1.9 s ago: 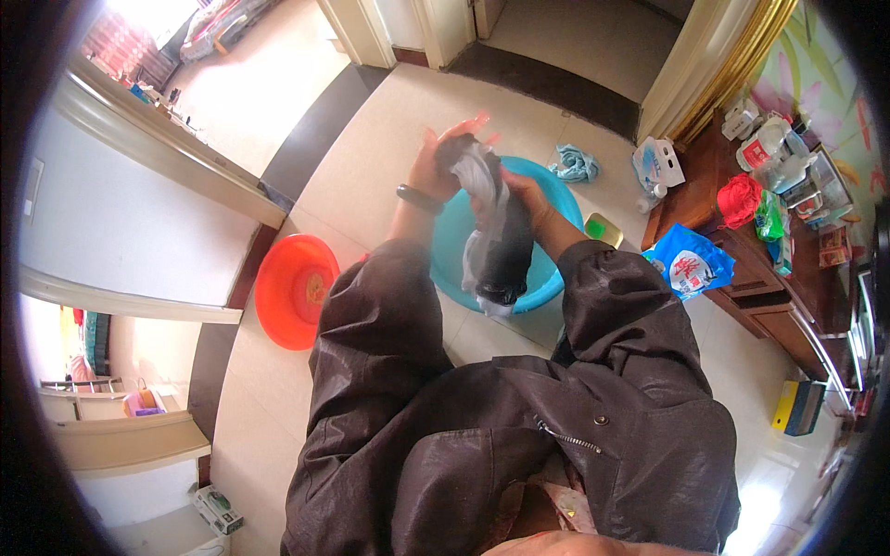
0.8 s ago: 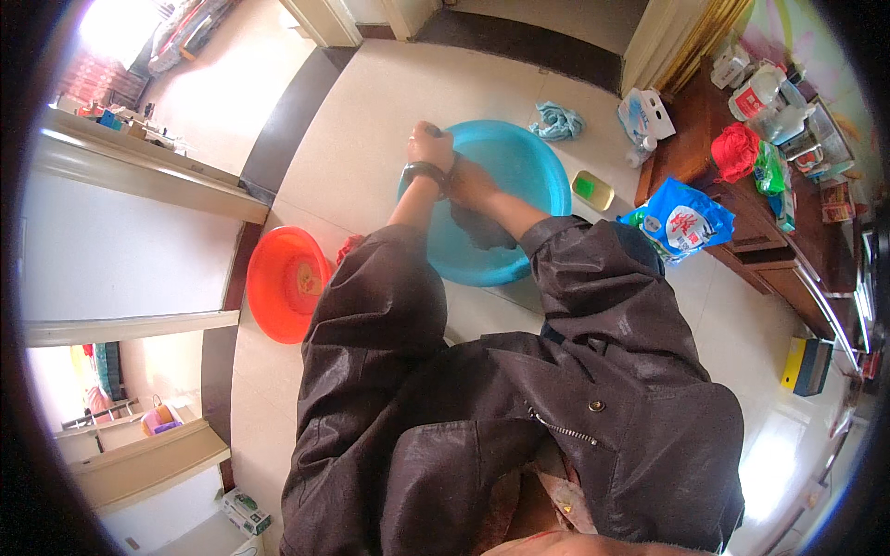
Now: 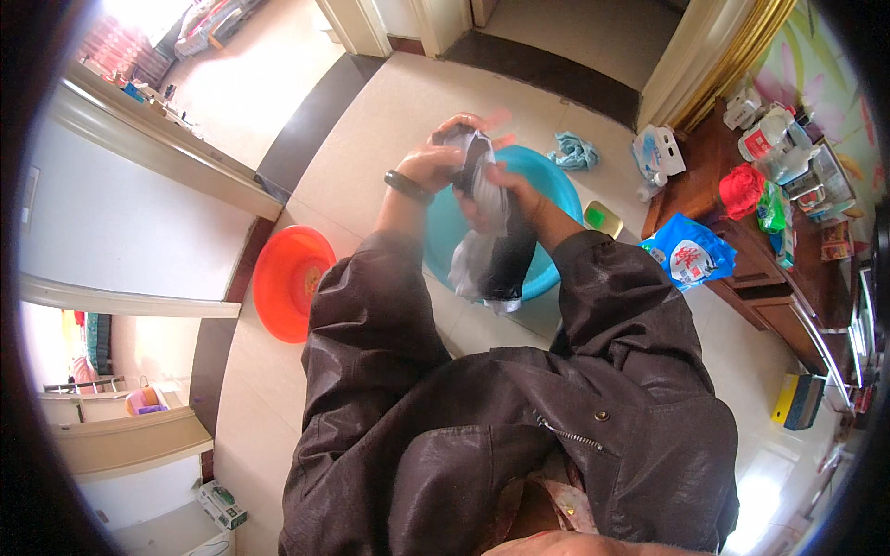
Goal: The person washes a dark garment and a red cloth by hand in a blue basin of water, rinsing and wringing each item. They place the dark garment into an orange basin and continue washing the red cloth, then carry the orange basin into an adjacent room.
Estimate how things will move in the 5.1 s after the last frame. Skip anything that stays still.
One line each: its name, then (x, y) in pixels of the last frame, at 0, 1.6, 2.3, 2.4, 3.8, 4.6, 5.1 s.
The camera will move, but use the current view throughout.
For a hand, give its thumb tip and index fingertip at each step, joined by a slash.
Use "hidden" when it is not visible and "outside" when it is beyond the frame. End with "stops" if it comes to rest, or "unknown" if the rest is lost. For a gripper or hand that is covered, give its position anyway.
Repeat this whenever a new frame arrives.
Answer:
black and white garment: (492, 229) (509, 234) (485, 193) (485, 194) (524, 165) (503, 184) (470, 193)
left hand: (456, 147)/(482, 125) (483, 189)/(494, 176) (424, 145)/(433, 135) (421, 149)/(430, 139) (515, 137)/(521, 129) (461, 167)/(441, 113) (454, 166)/(464, 149)
right hand: (488, 164)/(457, 190) (480, 204)/(477, 206) (507, 163)/(481, 181) (511, 160)/(479, 186) (484, 181)/(479, 186) (489, 173)/(485, 176) (490, 225)/(474, 228)

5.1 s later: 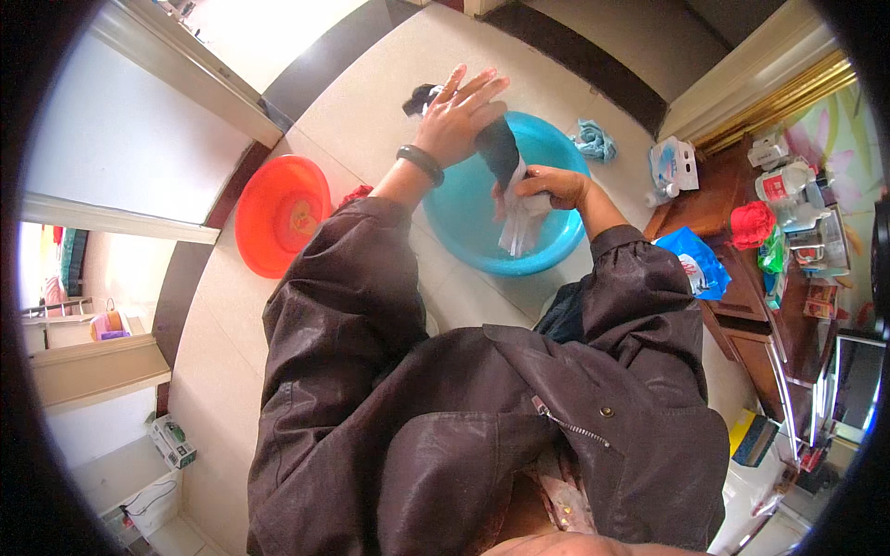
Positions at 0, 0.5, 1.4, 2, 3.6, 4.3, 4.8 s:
black and white garment: (498, 153) (499, 165) (574, 145) (572, 83) (527, 220) (572, 181) (568, 179)
left hand: (486, 123)/(501, 108) (472, 172)/(467, 168) (511, 100)/(554, 105) (552, 68)/(579, 84) (522, 183)/(525, 186) (542, 133)/(541, 129) (540, 139)/(547, 137)
right hand: (513, 191)/(492, 190) (526, 182)/(528, 161) (491, 123)/(500, 134) (502, 124)/(501, 127) (514, 146)/(513, 132) (523, 125)/(520, 118) (521, 127)/(515, 121)

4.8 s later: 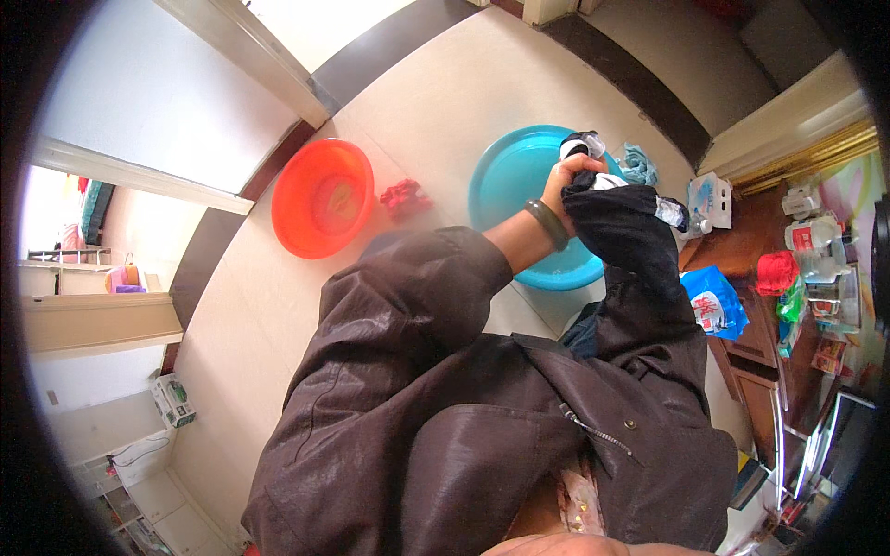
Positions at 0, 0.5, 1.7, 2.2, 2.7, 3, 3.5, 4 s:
black and white garment: (615, 206) (575, 187) (593, 167) (600, 161) (642, 164) (677, 172) (676, 180) (669, 181)
orange plastic basin: (323, 197) (323, 197) (328, 197) (333, 184) (394, 56) (518, 65) (559, 105) (553, 102)
left hand: (597, 166)/(603, 164) (569, 155)/(574, 157) (333, 239)/(349, 249) (335, 213)/(346, 210) (355, 119)/(355, 106) (426, 115)/(413, 87) (464, 140)/(449, 82) (462, 138)/(445, 82)
right hand: (575, 148)/(570, 140) (562, 149)/(558, 145) (634, 132)/(604, 121) (645, 130)/(611, 121) (690, 134)/(667, 129) (720, 148)/(703, 137) (717, 150)/(696, 137) (708, 148)/(686, 137)

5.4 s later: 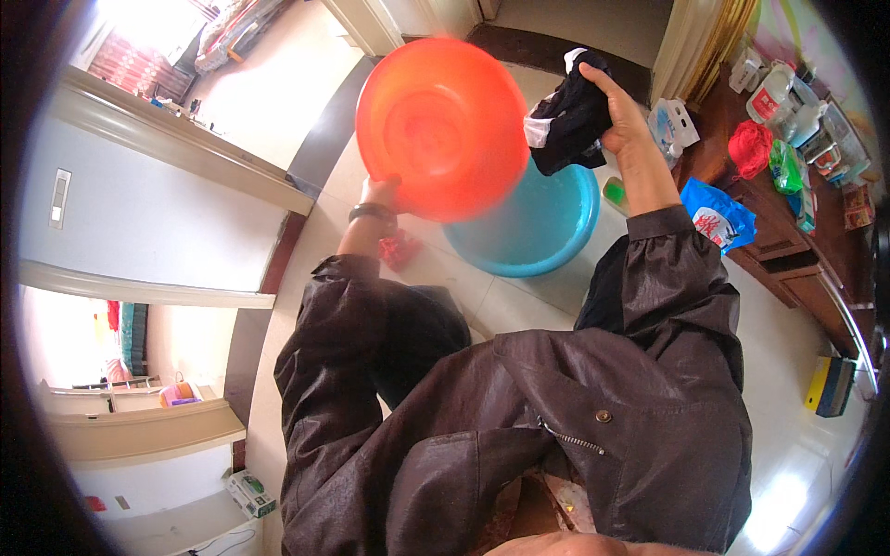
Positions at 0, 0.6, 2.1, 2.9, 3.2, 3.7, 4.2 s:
black and white garment: (569, 118) (635, 100) (636, 109) (634, 111) (634, 111) (624, 108) (551, 124)
orange plastic basin: (442, 129) (460, 84) (452, 81) (464, 71) (466, 73) (453, 115) (484, 148)
left hand: (399, 171)/(398, 165) (409, 167)/(429, 160) (393, 151)/(358, 120) (402, 147)/(365, 116) (403, 147)/(367, 115) (417, 164)/(412, 149) (450, 203)/(450, 190)
right hand: (584, 67)/(573, 73) (656, 57)/(646, 59) (649, 61)/(637, 63) (643, 61)/(630, 64) (643, 62)/(630, 64) (633, 60)/(622, 59) (545, 92)/(544, 78)

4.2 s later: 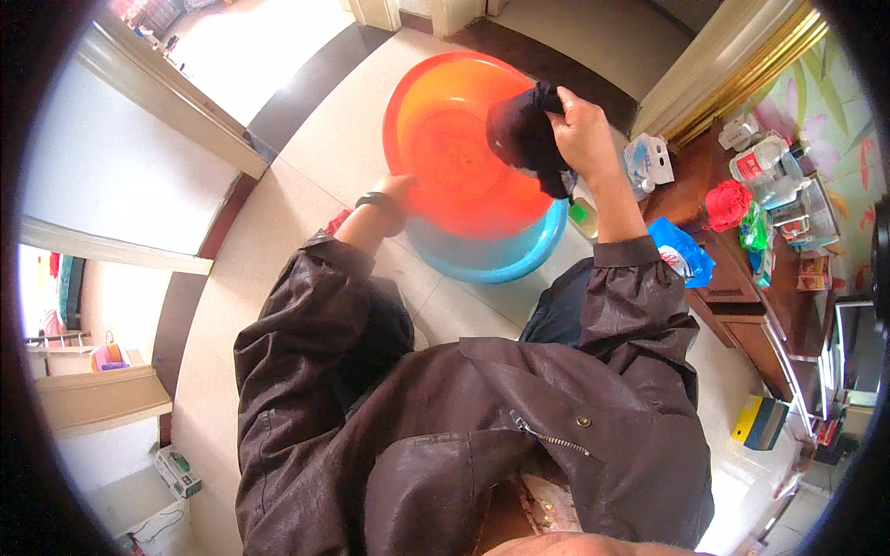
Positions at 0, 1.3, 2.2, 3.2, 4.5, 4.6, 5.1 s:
black and white garment: (531, 133) (267, 257) stops
orange plastic basin: (467, 146) (418, 113) (278, 265) stops
red cloth: (338, 221) (338, 221) (338, 221) (340, 211) (481, 198) (480, 199) (489, 201)
left hand: (415, 195)/(417, 181) (361, 165)/(372, 158) (299, 293)/(304, 286) (358, 218)/(355, 214) (470, 214)/(460, 194) (475, 217)/(465, 192) (487, 237)/(476, 221)
right hand: (553, 108)/(556, 93) (571, 92)/(571, 84) (546, 134)/(545, 129) (551, 154)/(550, 150) (506, 197)/(510, 189) (502, 204)/(508, 191) (487, 229)/(502, 205)

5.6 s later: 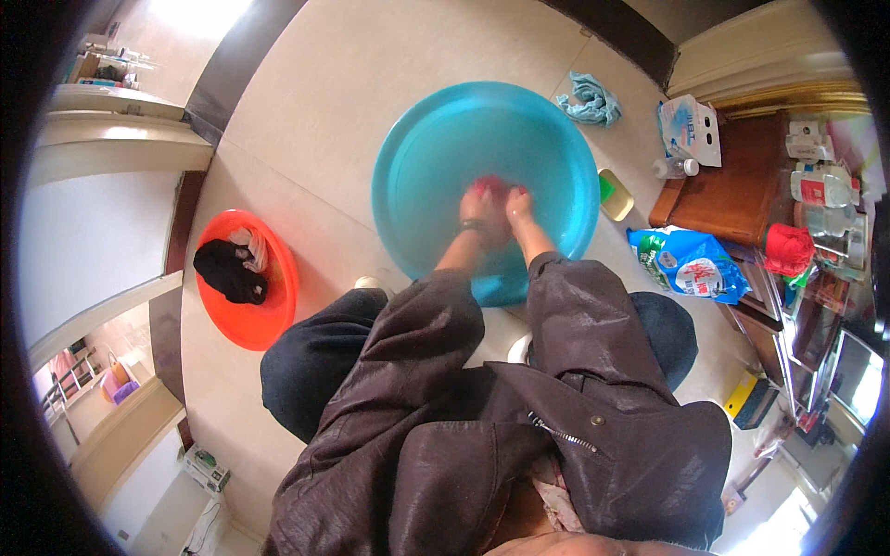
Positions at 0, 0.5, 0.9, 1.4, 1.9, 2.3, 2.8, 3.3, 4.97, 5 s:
red cloth: (491, 199) (498, 176) (498, 181) (503, 183) (499, 189) (491, 178) (492, 184) (483, 184) (489, 179) (489, 179)
left hand: (496, 189)/(487, 182) (462, 192)/(463, 196) (481, 205)/(483, 205) (464, 199)/(462, 191) (455, 200)/(458, 196) (473, 211)/(465, 187) (477, 200)/(486, 205) (448, 195)/(453, 201) (451, 193)/(444, 194) (448, 193)/(442, 193)
right hand: (511, 185)/(507, 188) (538, 183)/(518, 190) (514, 184)/(512, 186) (564, 181)/(555, 178) (528, 202)/(534, 202) (506, 183)/(504, 179) (490, 199)/(487, 201) (463, 167)/(467, 172) (466, 180)/(481, 153) (465, 183)/(478, 160)

